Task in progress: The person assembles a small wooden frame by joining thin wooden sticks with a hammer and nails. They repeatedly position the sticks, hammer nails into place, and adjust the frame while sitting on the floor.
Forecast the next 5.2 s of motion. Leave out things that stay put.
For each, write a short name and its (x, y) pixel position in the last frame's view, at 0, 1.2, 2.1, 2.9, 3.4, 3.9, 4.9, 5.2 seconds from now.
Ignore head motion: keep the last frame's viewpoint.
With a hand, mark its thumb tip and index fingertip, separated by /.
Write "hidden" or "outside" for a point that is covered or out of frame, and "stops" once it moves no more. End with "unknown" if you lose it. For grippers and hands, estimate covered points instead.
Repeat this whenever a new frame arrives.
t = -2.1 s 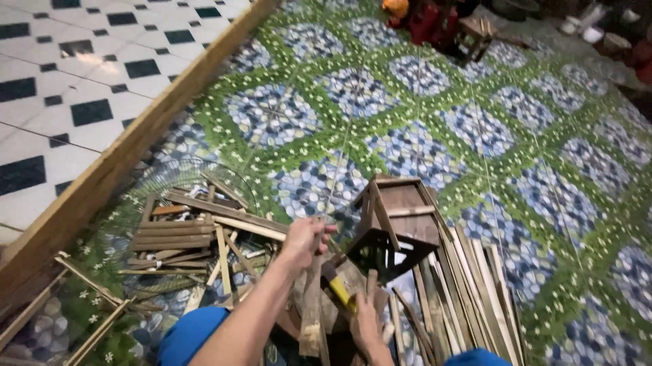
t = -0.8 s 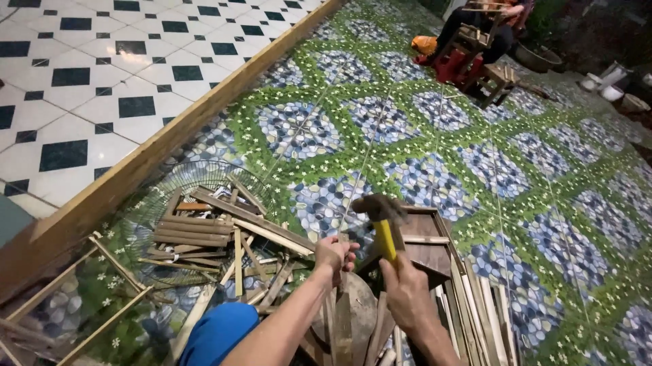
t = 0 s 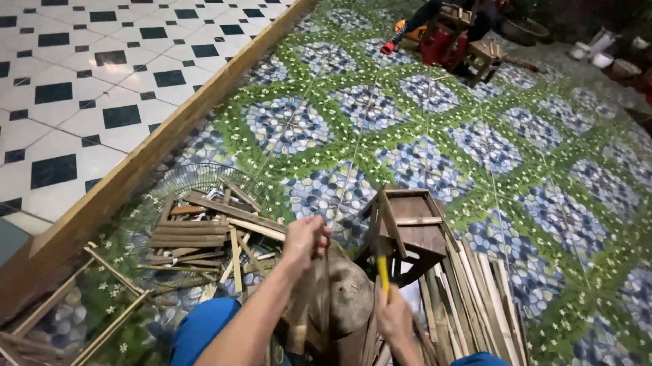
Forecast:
claw hammer with yellow and black handle: (385, 288) (361, 314) stops
U-shaped three-stick wooden frame: (314, 285) (356, 256) (340, 278) (337, 269) stops
four-stick wooden frame with two crossbars: (413, 220) (413, 220) (413, 220) (413, 220) (413, 220) (413, 220) (417, 201) (423, 235)
left hand: (322, 221)/(329, 226) (316, 237)/(325, 241) (306, 269)/(301, 285) unknown
right hand: (381, 287)/(379, 295) (401, 262)/(394, 256) (364, 290)/(366, 282) (395, 312)/(402, 299) (414, 300)/(420, 287) (423, 308)/(422, 299) (407, 214)/(406, 214) (433, 251)/(442, 243)

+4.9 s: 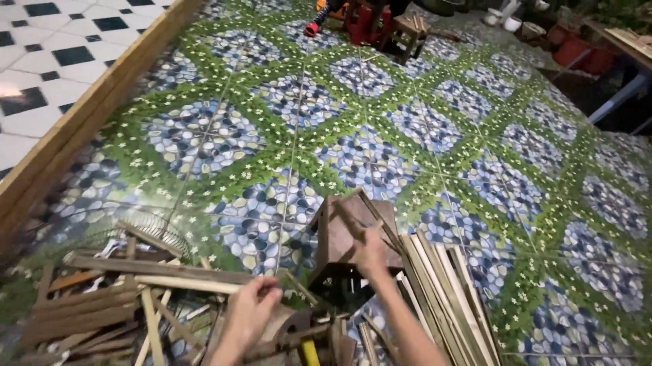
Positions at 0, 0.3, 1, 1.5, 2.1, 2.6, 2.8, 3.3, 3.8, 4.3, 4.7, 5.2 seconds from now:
U-shaped three-stick wooden frame: (285, 343) (285, 343) (285, 343) (270, 356) outside outside outside outside outside outside outside outside
four-stick wooden frame with two crossbars: (365, 224) (376, 315) outside outside outside outside outside outside outside outside outside outside
left hand: (280, 292)/(279, 283) (276, 313)/(242, 273) outside outside outside outside outside outside outside outside/(238, 365) outside outside
right hand: (357, 238)/(355, 238) (391, 315)/(401, 299) outside outside/(361, 355) (386, 362)/(378, 341) outside/(356, 355) (371, 360)/(359, 358) (374, 363)/(369, 338) outside/(366, 343) (373, 348)/(377, 329) (377, 356)/(382, 335) (397, 358)/(401, 338)

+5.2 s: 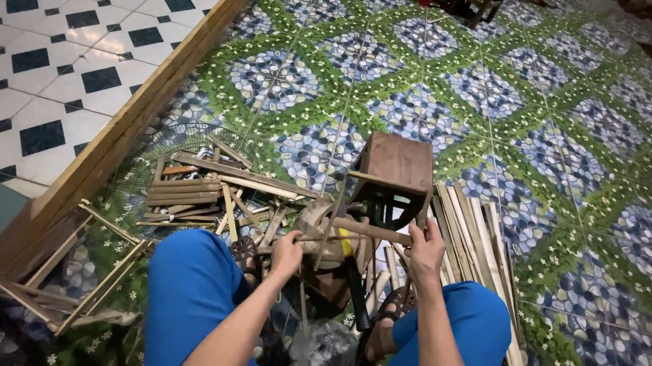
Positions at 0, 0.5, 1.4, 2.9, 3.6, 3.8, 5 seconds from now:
U-shaped three-stick wooden frame: (297, 249) (298, 224) (310, 207) stops
four-stick wooden frame with two crossbars: (377, 219) (385, 217) (364, 225) (345, 219) (330, 227) (352, 206) (358, 193)
left hand: (302, 244)/(304, 236) (272, 244)/(281, 239) (318, 229)/(325, 230) (298, 202)/(306, 208) (278, 191)/(286, 187) (307, 211)/(316, 211) (305, 219)/(310, 204)
right hand: (413, 225)/(419, 216) (420, 227)/(428, 220) (402, 224)/(401, 214) (385, 226)/(391, 209) (381, 239)/(376, 223) (395, 230)/(394, 213) (388, 231)/(386, 215)

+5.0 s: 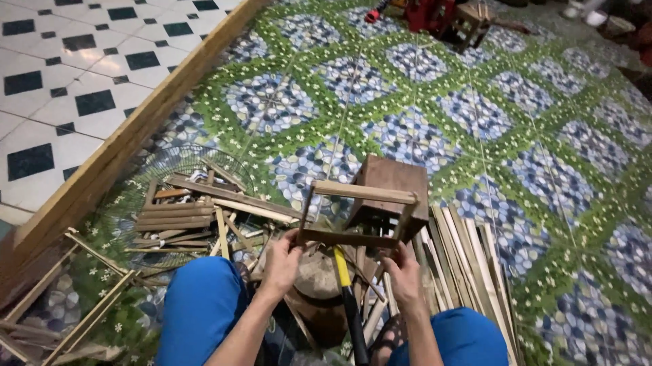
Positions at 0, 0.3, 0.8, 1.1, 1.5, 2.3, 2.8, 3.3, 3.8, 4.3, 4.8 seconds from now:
U-shaped three-stick wooden frame: (306, 266) (306, 266) (306, 266) (306, 266) (306, 266) (268, 256) (303, 307) (368, 322) (370, 340) outside (321, 346)
four-stick wooden frame with two crossbars: (354, 219) (344, 231) (350, 243) (347, 246) (312, 275) (216, 274) (250, 262) (297, 254) (281, 260) (238, 285) (266, 298)
left hand: (300, 246)/(306, 230) (298, 257)/(302, 247) (312, 258)/(316, 250) (322, 268)/(323, 237) (284, 326)/(304, 259) (210, 270)/(221, 264) (244, 259)/(250, 249) (290, 253)/(297, 245) (279, 263)/(287, 248) (233, 285)/(243, 277) (279, 294)/(267, 288)
right hand: (384, 258)/(383, 241) (372, 264)/(376, 246) (374, 275)/(375, 254) (375, 266)/(375, 246) (348, 254)/(356, 242) (301, 249)/(310, 255) (363, 274)/(366, 274) (387, 264)/(382, 262) (382, 266)/(375, 264) (352, 279)/(342, 268) (363, 271)/(354, 273)

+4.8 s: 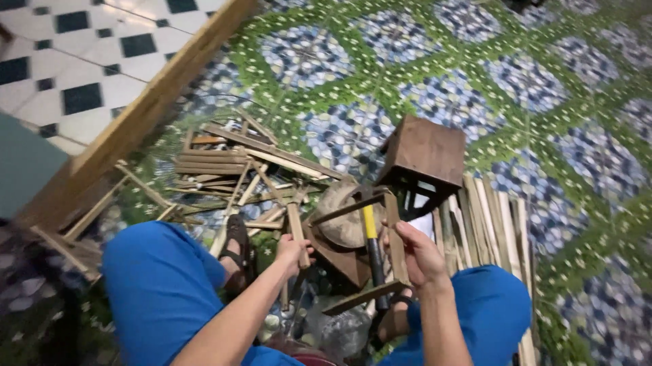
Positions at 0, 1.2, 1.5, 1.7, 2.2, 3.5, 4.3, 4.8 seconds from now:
claw hammer with yellow and black handle: (373, 244) (373, 244) (373, 244) (373, 244) (373, 244) (373, 244) (385, 233) (414, 235)
U-shaped three-stick wooden frame: (392, 244) (401, 171) (436, 157) (436, 159) (396, 160) (369, 186) (378, 168) (329, 172)
left hand: (309, 241)/(297, 236) (331, 199)/(334, 203) (327, 204)/(328, 200) (326, 198)/(320, 192) (322, 192)/(328, 188) (332, 201)/(339, 196) (360, 220)/(364, 223) (353, 219)/(362, 224)
right hand: (397, 223)/(388, 224) (431, 216)/(428, 208) (420, 214)/(421, 204) (413, 218)/(412, 204) (413, 218)/(406, 211) (362, 230)/(358, 225) (376, 233)/(385, 221) (406, 239)/(411, 228)

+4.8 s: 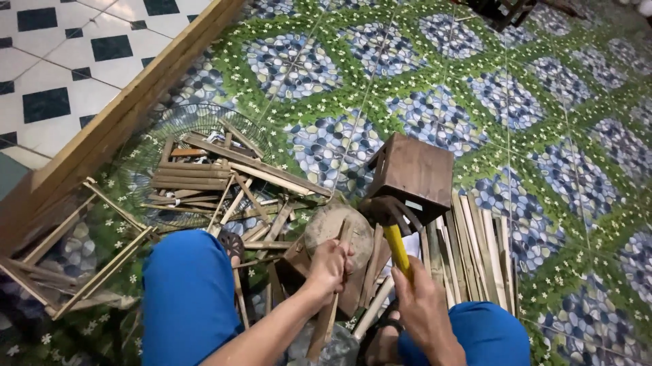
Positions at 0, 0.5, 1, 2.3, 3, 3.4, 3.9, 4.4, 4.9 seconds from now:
claw hammer with yellow and black handle: (405, 272) (410, 282) (423, 267) (430, 266) (377, 263) (363, 278) stops
U-shaped three-stick wooden frame: (334, 283) (343, 285) (343, 279) (333, 274) (321, 192) (328, 199) (350, 219) (354, 222) (355, 223)
left hand: (340, 247)/(350, 253) (353, 243)/(361, 252) (351, 246)/(361, 248) (345, 236)/(344, 226) (274, 182)/(282, 172) (270, 189)/(285, 180) (301, 207)/(312, 200) (303, 213)/(312, 205) (311, 226)/(309, 208)
right hand: (396, 272)/(400, 258) (401, 269)/(402, 260) (393, 249)/(403, 264) (407, 255)/(407, 264) (368, 260)/(370, 257) (395, 233)/(390, 228) (404, 237)/(398, 221) (408, 239)/(399, 230) (413, 237)/(402, 226)

